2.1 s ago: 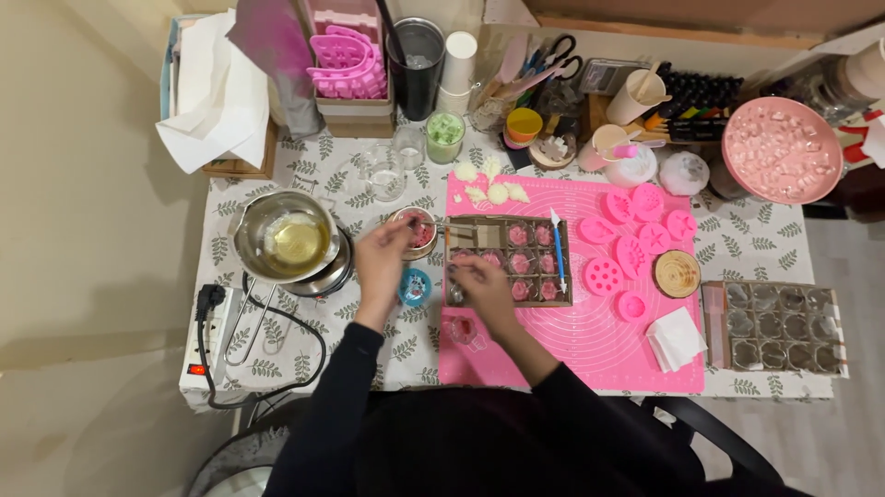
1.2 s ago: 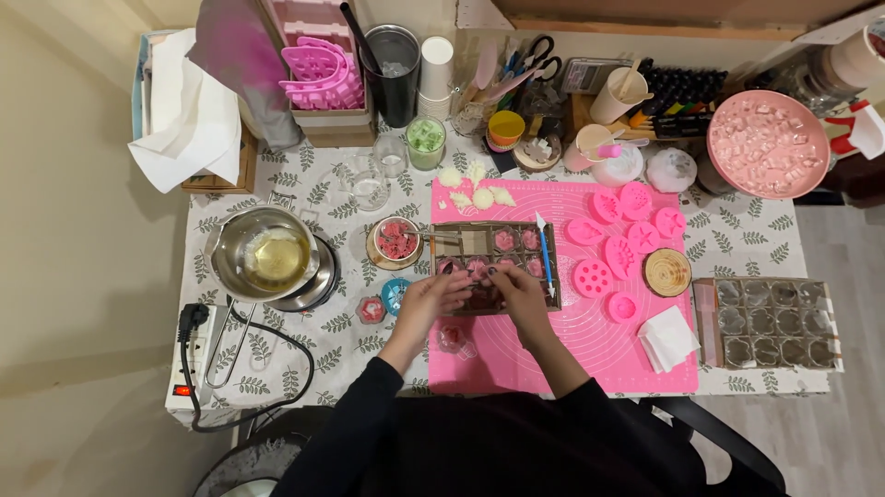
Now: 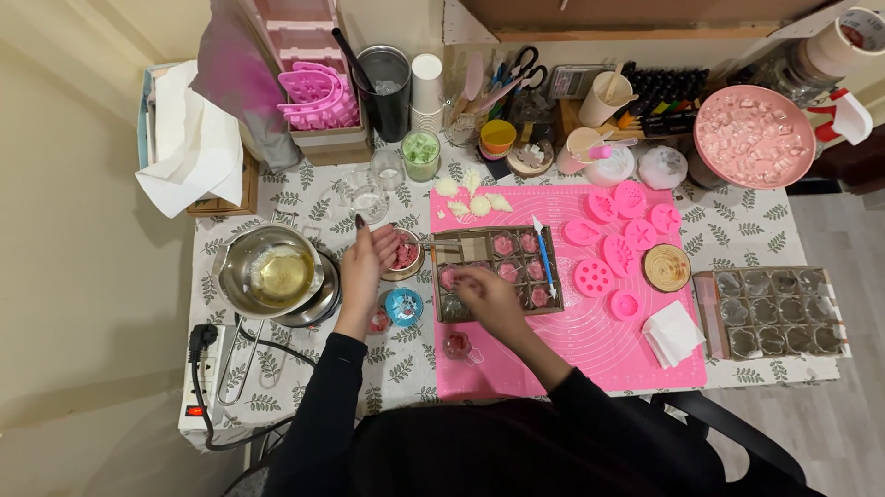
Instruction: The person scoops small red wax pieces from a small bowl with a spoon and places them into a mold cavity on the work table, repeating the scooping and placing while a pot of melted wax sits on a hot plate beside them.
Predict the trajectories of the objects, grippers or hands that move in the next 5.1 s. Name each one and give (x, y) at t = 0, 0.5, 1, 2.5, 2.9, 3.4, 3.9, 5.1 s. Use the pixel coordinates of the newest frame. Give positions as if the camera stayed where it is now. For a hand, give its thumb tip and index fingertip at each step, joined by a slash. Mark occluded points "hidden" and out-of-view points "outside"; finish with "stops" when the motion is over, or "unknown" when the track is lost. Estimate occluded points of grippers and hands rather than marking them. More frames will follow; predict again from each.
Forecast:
small metal spoon: (444, 250) (444, 250) hidden (398, 287) (389, 288) (389, 277) stops
left hand: (360, 226)/(389, 227) (354, 237)/(391, 239) (390, 240)/(387, 238) (398, 275)/(402, 271) (391, 280)/(396, 278) stops
right hand: (459, 288)/(454, 275) (407, 275)/(393, 235) (416, 247)/(417, 243) (425, 272)/(394, 259) (429, 271)/(390, 258) (423, 274)/(391, 258) (424, 275)/(396, 250) (421, 275)/(387, 255)

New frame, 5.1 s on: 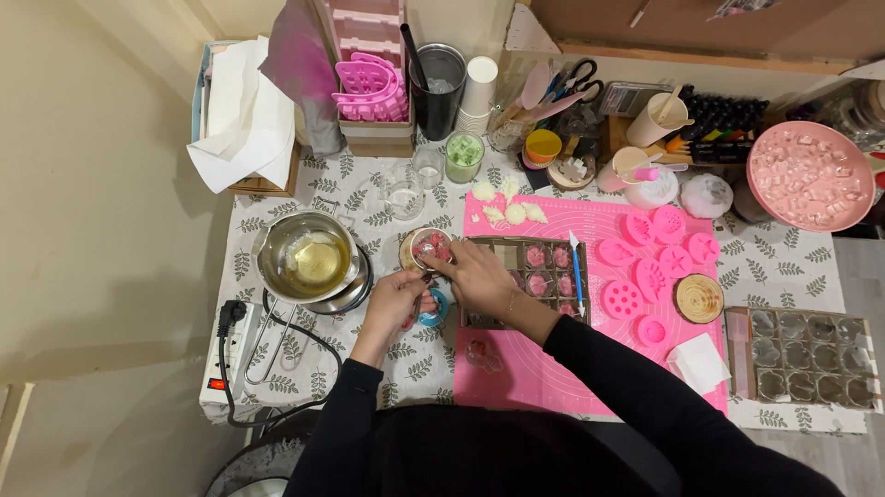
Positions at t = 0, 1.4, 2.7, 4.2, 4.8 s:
right hand: (455, 279)/(423, 255) (455, 270)/(436, 243) (488, 255)/(476, 238) (461, 275)/(434, 247) (461, 275)/(438, 244)

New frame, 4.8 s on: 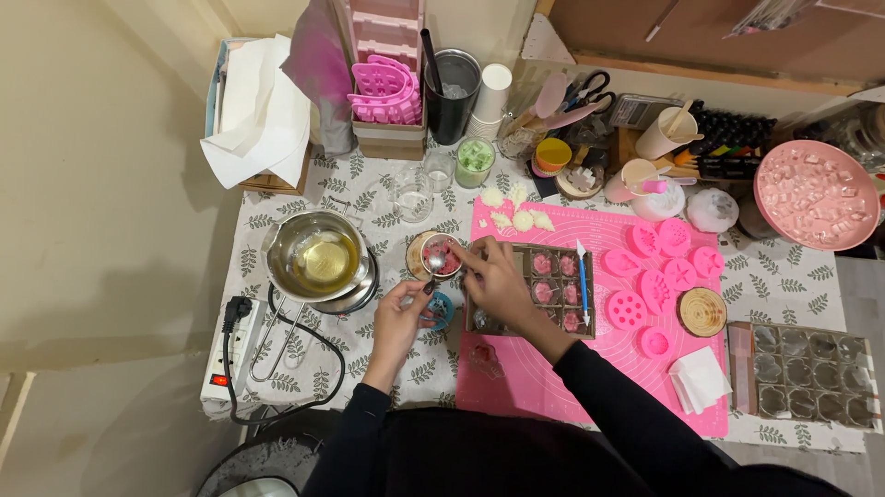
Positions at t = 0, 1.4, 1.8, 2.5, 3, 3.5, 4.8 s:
left hand: (428, 292)/(433, 286) (430, 290)/(433, 283) (420, 287)/(421, 282) (423, 275)/(423, 275) (424, 274)/(427, 272) (420, 268)/(421, 265) (415, 283)/(414, 283)
right hand: (471, 275)/(449, 243) (474, 277)/(450, 241) (471, 249)/(443, 241) (456, 273)/(444, 260) (454, 284)/(448, 258) (457, 283)/(454, 260) (474, 279)/(452, 261)

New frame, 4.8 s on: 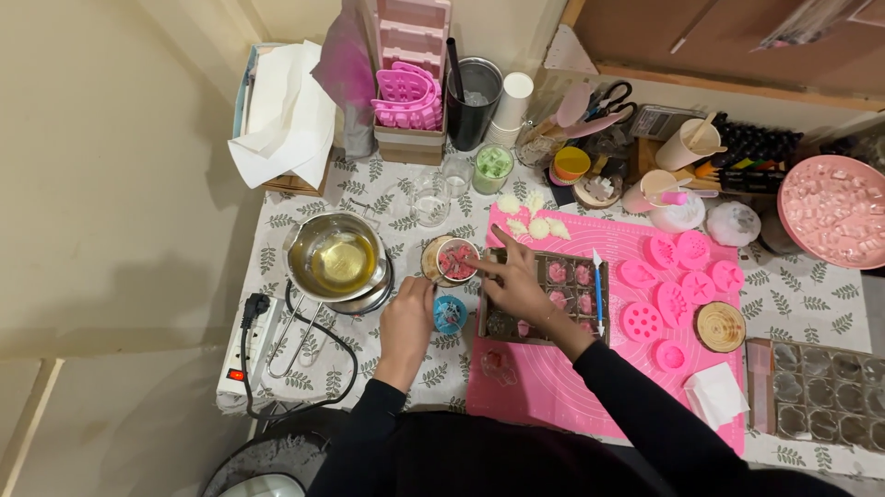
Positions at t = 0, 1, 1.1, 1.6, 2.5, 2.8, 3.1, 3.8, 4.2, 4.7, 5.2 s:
small metal spoon: (442, 272) (440, 266) (440, 265) (441, 274) (475, 278) (506, 267) (530, 301) (556, 355) (596, 298) (513, 270) (498, 286)
small clear glass with red wax residue: (494, 363) (494, 363) (494, 363) (494, 363) (494, 363) (494, 363) (494, 363) (497, 357) (484, 318) (470, 272) (482, 275)
left hand: (430, 287)/(428, 286) (431, 276)/(430, 275) (431, 277)/(430, 276) (431, 290)/(430, 285) (475, 288)/(481, 274) (474, 305)/(465, 274) (453, 338)/(437, 290) (502, 378)/(491, 331) (513, 331)/(476, 286) (493, 285)/(470, 248) (504, 287)/(482, 250)
right hand: (489, 285)/(467, 265) (506, 284)/(487, 265) (506, 283)/(489, 265) (462, 287)/(474, 226) (507, 309)/(489, 317) (521, 313)/(509, 317) (567, 327)/(559, 329) (591, 373)/(595, 373) (665, 305)/(647, 301) (581, 276)/(561, 263) (519, 314)/(512, 299)

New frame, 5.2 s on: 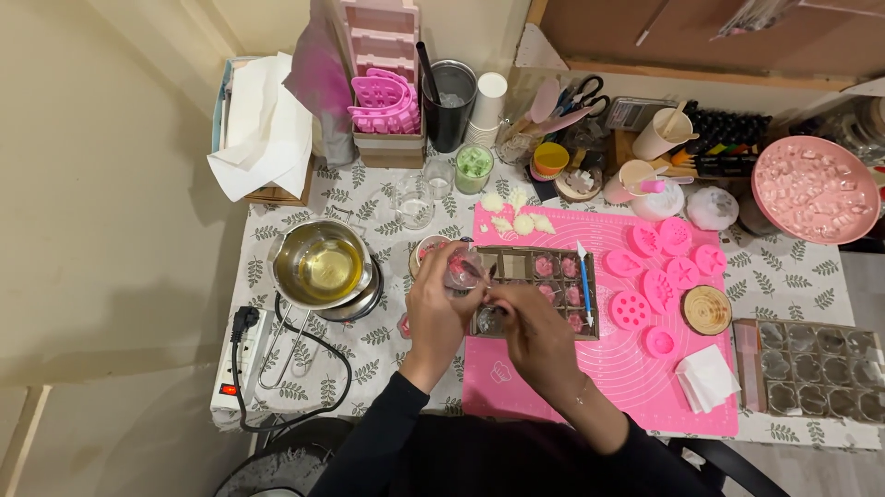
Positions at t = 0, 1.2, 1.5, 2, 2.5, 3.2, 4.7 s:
small metal spoon: (480, 279) (449, 305) (473, 301) (484, 304) stops
small clear glass with red wax residue: (463, 269) (385, 322) (403, 304) (533, 287) (562, 252) (592, 235) (463, 282)
flat wooden stick: (684, 138) (684, 138) (684, 138) (684, 138) (684, 138) (716, 144) (477, 270)
left hand: (484, 279)/(460, 244) (411, 320)/(382, 302) (427, 307)/(401, 285) (547, 303)/(543, 275) (577, 270)/(562, 244) (609, 254)/(589, 223) (493, 295)/(479, 261)
right hand: (499, 304)/(490, 289) (462, 295)/(456, 294) (512, 296)/(506, 297) (606, 298)/(591, 316) (773, 148)/(746, 151) (802, 149)/(795, 143) (495, 274)/(496, 269)

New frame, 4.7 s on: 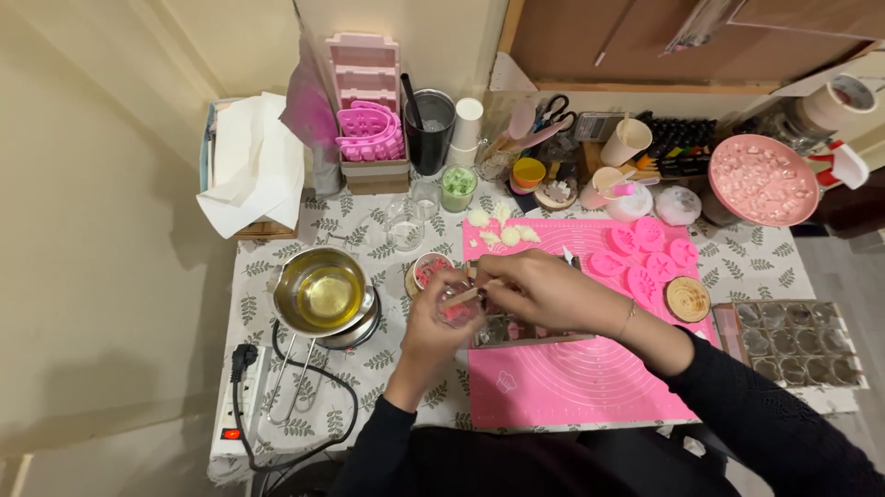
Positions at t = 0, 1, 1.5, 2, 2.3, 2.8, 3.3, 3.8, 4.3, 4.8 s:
small clear glass with red wax residue: (456, 304) (462, 288) (458, 309) (460, 305) (460, 303) (439, 277) (427, 279) (438, 270) (442, 271) (435, 269)
flat wooden stick: (466, 295) (471, 286) (464, 304) (471, 302) (470, 309) (461, 288) (445, 284) (437, 282) (454, 290) (462, 301)
left hand: (486, 316)/(471, 283) (489, 305)/(472, 271) (488, 330)/(471, 294) (480, 307)/(466, 282) (472, 297)/(460, 282) (457, 287)/(431, 257) (432, 279)/(433, 268) (435, 283)/(444, 257) (442, 284)/(446, 261) (437, 284)/(431, 252)
right hand: (488, 292)/(489, 288) (495, 306)/(503, 300) (498, 321)/(498, 305) (498, 317)/(499, 309) (494, 316)/(498, 320) (488, 284)/(485, 276) (473, 288)/(466, 292) (471, 280)/(462, 280) (481, 298)/(478, 291) (490, 313)/(481, 315)

